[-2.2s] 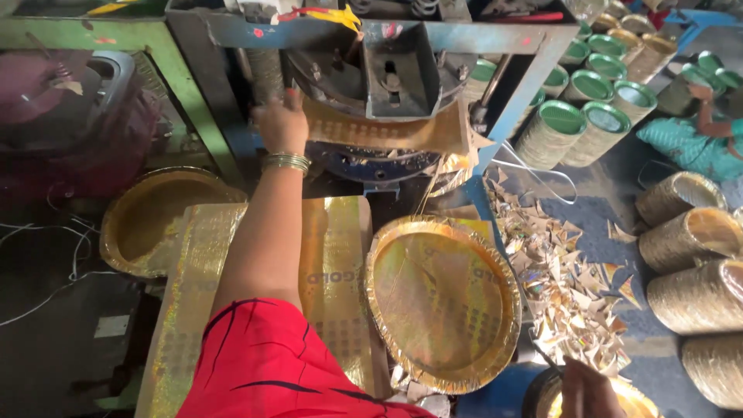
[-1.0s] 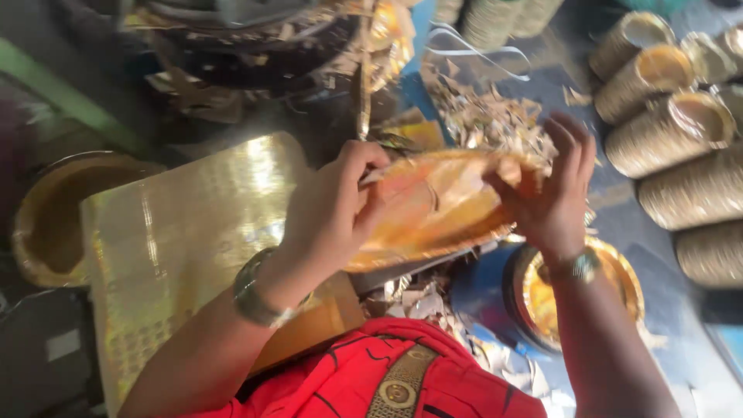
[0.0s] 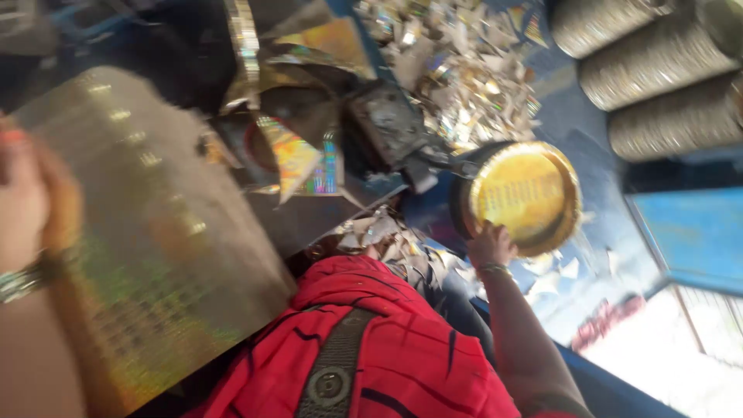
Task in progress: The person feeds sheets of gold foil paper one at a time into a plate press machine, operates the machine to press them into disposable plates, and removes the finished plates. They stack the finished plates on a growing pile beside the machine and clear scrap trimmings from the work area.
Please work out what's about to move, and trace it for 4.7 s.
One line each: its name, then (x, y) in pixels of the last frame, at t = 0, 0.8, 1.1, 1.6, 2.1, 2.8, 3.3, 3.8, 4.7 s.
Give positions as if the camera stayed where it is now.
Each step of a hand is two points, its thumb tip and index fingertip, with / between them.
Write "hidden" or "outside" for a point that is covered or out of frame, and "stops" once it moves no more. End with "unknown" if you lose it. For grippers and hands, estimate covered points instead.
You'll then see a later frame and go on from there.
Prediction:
bunch of gold foil sheets: (145, 238) (77, 285) (75, 291) (72, 293) (95, 288) (94, 281) (94, 285) (88, 296) (121, 251)
metal control lever: (453, 167) (453, 167) (453, 167) (453, 167) (453, 167) (453, 167) (453, 167) (453, 167) (464, 179)
left hand: (28, 161)/(29, 164) outside outside outside outside outside outside outside (2, 155)/outside
right hand: (463, 239)/(483, 221) (234, 155)/(241, 144) (88, 167)/(71, 148) (46, 170)/(26, 157) (102, 150)/(73, 104) (114, 149)/(83, 93) (93, 164)/(87, 138) (71, 201)/(50, 184) (464, 192)/(458, 182)

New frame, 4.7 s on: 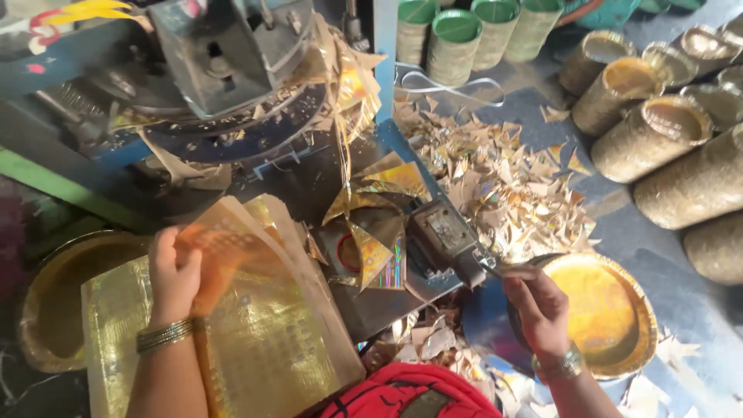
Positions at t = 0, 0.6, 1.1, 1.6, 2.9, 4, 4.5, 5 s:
round gold foil plate: hidden hidden hidden hidden (234, 122) (369, 261) stops
bunch of gold foil sheets: (244, 319) (270, 274) (268, 263) (232, 337) (197, 361) (226, 296) (250, 364) (215, 353)
left hand: (195, 247)/(184, 226) (187, 255)/(178, 234) (187, 254)/(191, 236) (194, 255)/(188, 250) (181, 256)/(172, 261) (167, 252)/(167, 256) unknown
right hand: (512, 283)/(505, 274) (455, 198)/(453, 189) (452, 203)/(453, 198) (462, 232)/(460, 218) (256, 150)/(243, 134) (469, 310)/(464, 293) (334, 354)/(306, 302) (325, 311)/(311, 309)

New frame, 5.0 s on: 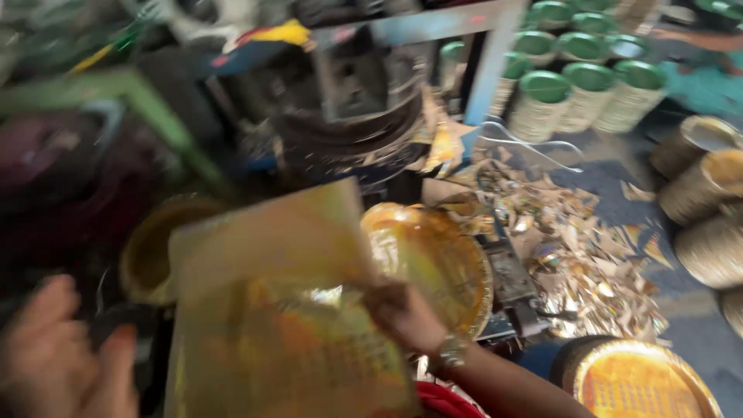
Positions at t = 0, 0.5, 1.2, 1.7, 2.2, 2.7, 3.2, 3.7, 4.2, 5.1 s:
round gold foil plate: (430, 273) (430, 273) (430, 273) (430, 273) (417, 276) (485, 262) outside outside (655, 404) (648, 413)
bunch of gold foil sheets: (284, 313) (349, 231) (351, 130) stops
left hand: (133, 334)/(71, 308) (253, 258)/(257, 257) (274, 124)/(272, 124) (240, 116)/(230, 123) (362, 229)/(345, 224) (440, 278)/(444, 263) (582, 377)/(588, 296) outside outside/(624, 408) (297, 231)/(286, 223)
right hand: (376, 311)/(364, 306) (431, 211)/(413, 210) (552, 301)/(550, 292) (573, 326)/(571, 320) (561, 331)/(558, 321) (521, 253)/(554, 213) outside outside outside/(610, 415) outside/(593, 412)

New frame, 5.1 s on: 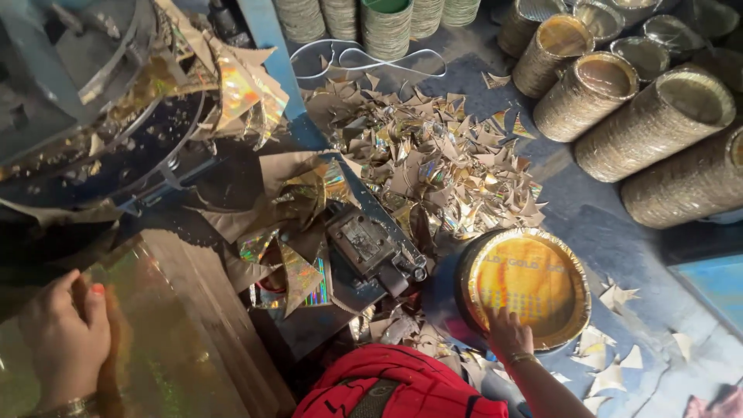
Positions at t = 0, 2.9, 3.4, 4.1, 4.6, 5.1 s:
left hand: (94, 295)/(74, 291) (93, 288)/(77, 273) (96, 288)/(76, 278) (92, 287)/(73, 271) unknown

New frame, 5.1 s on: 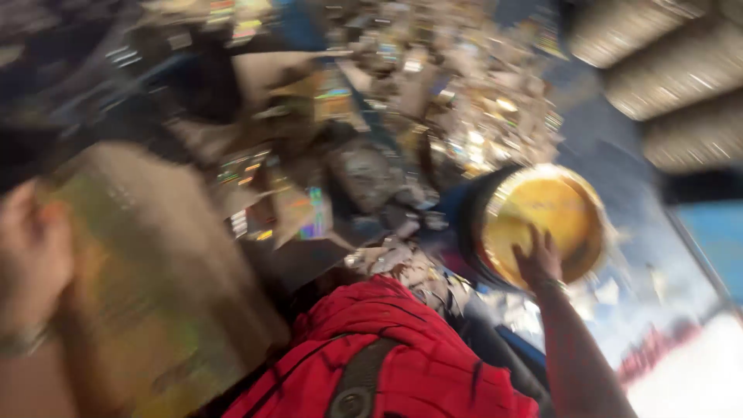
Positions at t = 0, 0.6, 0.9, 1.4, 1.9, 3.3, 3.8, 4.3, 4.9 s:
bunch of gold foil sheets: (128, 290) (128, 290) (128, 290) (128, 290) (128, 290) (128, 290) (128, 290) (95, 334) (100, 338)
gold foil scrap trimmings: (273, 174) (273, 174) (265, 147) (242, 121) (316, 111) (299, 65) hidden hidden hidden
right hand: (512, 249)/(528, 228) (283, 258)/(270, 210) (286, 219)/(290, 184) (194, 191)/(181, 183) (258, 143)/(264, 119) (255, 120)/(243, 91) (251, 222)/(239, 187) (92, 235)/(72, 207) (65, 242)/(33, 222)

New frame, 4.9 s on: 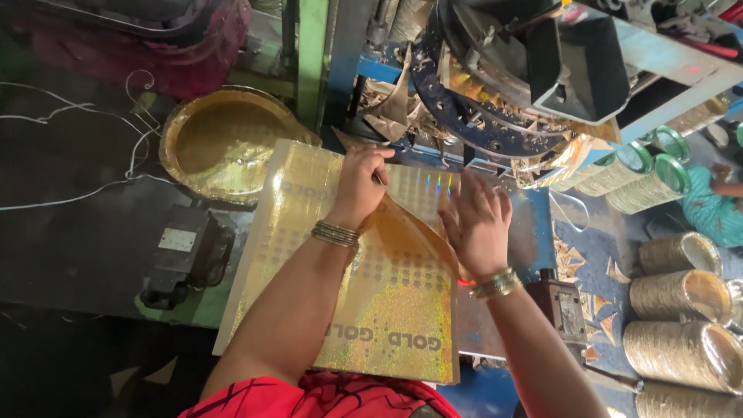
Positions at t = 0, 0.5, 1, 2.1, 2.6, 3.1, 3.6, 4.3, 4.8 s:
metal control lever: (615, 377) (615, 377) (615, 377) (615, 377) (606, 384) (596, 390) (613, 351) hidden hidden
left hand: (379, 174)/(379, 178) (373, 172)/(378, 167) (374, 171)/(378, 172) (374, 172)/(379, 175) (372, 177)/(386, 167) (385, 184)/(397, 171) (388, 181)/(401, 168) (384, 177)/(385, 175) (380, 176)/(381, 175)
right hand: (442, 213)/(447, 193) (448, 211)/(451, 186) (440, 212)/(447, 195) (442, 213)/(452, 194) (602, 322)/(606, 312) (628, 404)/(622, 398) (613, 306)/(612, 299) (609, 319)/(607, 311) (489, 183)/(514, 151)

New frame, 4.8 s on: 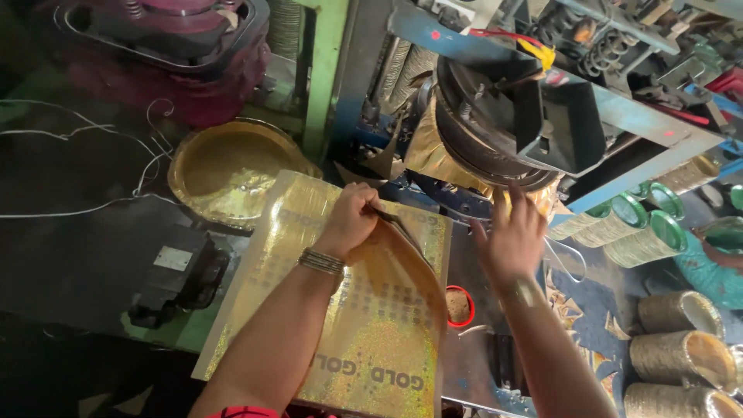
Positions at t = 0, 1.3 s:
bunch of gold foil sheets: (464, 172) (479, 150)
right hand: (476, 223)/(501, 194) (476, 176)/(478, 161)

